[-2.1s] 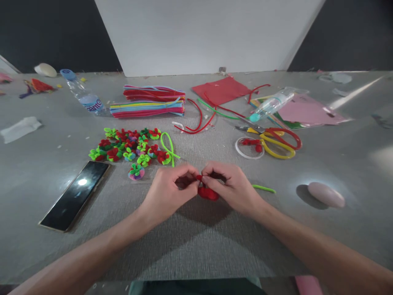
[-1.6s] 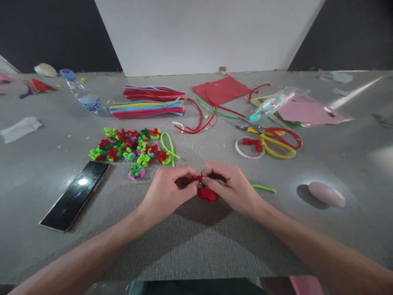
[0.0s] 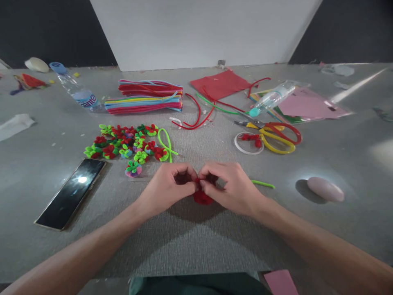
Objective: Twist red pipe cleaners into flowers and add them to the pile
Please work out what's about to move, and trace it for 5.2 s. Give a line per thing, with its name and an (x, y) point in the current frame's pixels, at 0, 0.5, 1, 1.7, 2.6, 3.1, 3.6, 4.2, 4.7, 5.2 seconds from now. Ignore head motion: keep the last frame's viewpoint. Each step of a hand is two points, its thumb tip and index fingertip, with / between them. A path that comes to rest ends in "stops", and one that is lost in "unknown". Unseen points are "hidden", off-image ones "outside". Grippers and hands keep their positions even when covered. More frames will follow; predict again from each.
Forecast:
red pipe cleaner flower: (201, 194) (202, 194) (203, 192) (205, 189) (206, 180) (205, 174) (202, 172) (191, 175) (188, 183) (192, 185)
left hand: (194, 187)/(196, 188) (195, 190)/(192, 188) (198, 183)/(194, 184) (196, 181)/(198, 184) (191, 165)/(190, 172) (180, 150)/(176, 161) (204, 179)/(204, 178) (193, 165)/(192, 180) (194, 171)/(197, 172) (195, 174)/(198, 177)
right hand: (206, 183)/(205, 188) (203, 183)/(203, 189) (204, 182)/(202, 186) (202, 175)/(204, 183) (203, 169)/(205, 175) (204, 163)/(208, 169) (203, 172)/(206, 181) (214, 160)/(205, 159) (206, 165)/(204, 170) (208, 164)/(204, 168)

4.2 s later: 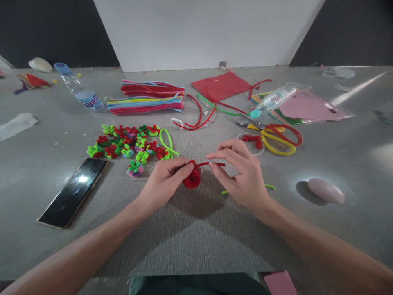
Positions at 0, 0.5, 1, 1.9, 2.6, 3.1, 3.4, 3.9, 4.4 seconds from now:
red pipe cleaner flower: (193, 175) (189, 183) (193, 185) (193, 186) (204, 183) (201, 177) (201, 178) (205, 178) (210, 178)
left hand: (195, 165)/(193, 180) (195, 171)/(199, 172) (197, 174)/(200, 177) (193, 168)/(202, 176) (202, 181)/(202, 186) (199, 177)/(198, 180) (198, 174)/(200, 178) (196, 173)/(197, 167) (195, 170)/(197, 173)
right hand: (215, 161)/(207, 160) (208, 165)/(206, 171) (210, 164)/(206, 168) (211, 164)/(209, 170) (208, 168)/(203, 162) (204, 177)/(204, 181) (204, 177)/(203, 181) (210, 180)/(211, 186) (209, 178)/(210, 183)

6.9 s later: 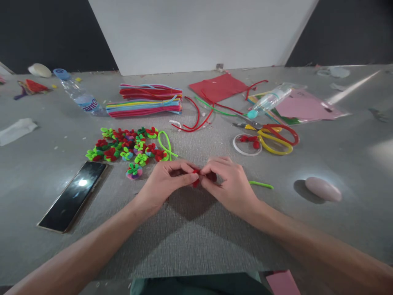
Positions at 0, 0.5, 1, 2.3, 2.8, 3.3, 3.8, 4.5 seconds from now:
left hand: (200, 177)/(196, 181) (198, 172)/(191, 177) (198, 174)/(188, 177) (203, 176)/(196, 177) (199, 174)/(191, 173) (198, 173)/(194, 172) (196, 173)/(195, 170) (194, 171)/(191, 169)
right hand: (202, 174)/(204, 183) (203, 179)/(198, 181) (191, 182)/(198, 182) (204, 183)/(201, 184) (203, 180)/(197, 180) (203, 174)/(198, 175) (204, 175)/(199, 174) (204, 177)/(196, 179)

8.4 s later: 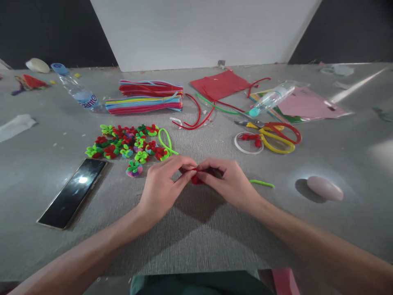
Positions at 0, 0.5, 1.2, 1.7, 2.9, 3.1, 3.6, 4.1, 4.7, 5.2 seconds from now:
red pipe cleaner flower: (196, 176) (196, 179) (198, 181) (195, 184) (194, 183) (196, 177) (198, 166) (198, 171) stops
left hand: (194, 170)/(196, 170) (195, 171)/(195, 166) (194, 173)/(193, 160) (194, 170)/(189, 155) (196, 173)/(196, 164) (198, 176)/(197, 165) (198, 172)/(200, 159) (201, 174)/(203, 163) (196, 173)/(199, 165) (195, 169)/(196, 168)
right hand: (198, 174)/(194, 178) (198, 175)/(196, 181) (199, 174)/(195, 168) (197, 175)/(196, 170) (202, 177)/(201, 168) (204, 172)/(203, 162) (207, 163)/(206, 161) (207, 167)/(201, 169) (206, 169)/(204, 169) (206, 171)/(204, 171)

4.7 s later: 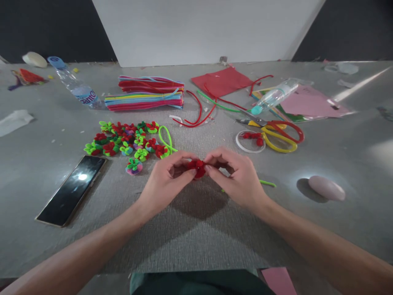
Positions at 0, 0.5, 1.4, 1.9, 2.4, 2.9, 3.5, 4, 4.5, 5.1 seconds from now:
red pipe cleaner flower: (198, 168) (197, 170) (195, 171) (196, 172) (197, 173) (197, 175) (196, 176) (196, 178) (195, 171) (197, 167)
left hand: (197, 171)/(200, 163) (196, 167)/(197, 166) (195, 166)/(193, 168) (196, 168)/(193, 170) (203, 181)/(200, 172) (197, 177)/(196, 173) (197, 175)/(198, 166) (196, 177)/(198, 175) (196, 169)/(195, 169) (200, 167)/(194, 166)
right hand: (208, 167)/(205, 168) (207, 170)/(205, 170) (204, 170)/(200, 170) (206, 172)/(204, 174) (206, 172)/(200, 171) (204, 170)/(204, 176) (201, 174)/(202, 180) (203, 173)/(200, 175) (203, 173)/(196, 177) (200, 168)/(203, 169)

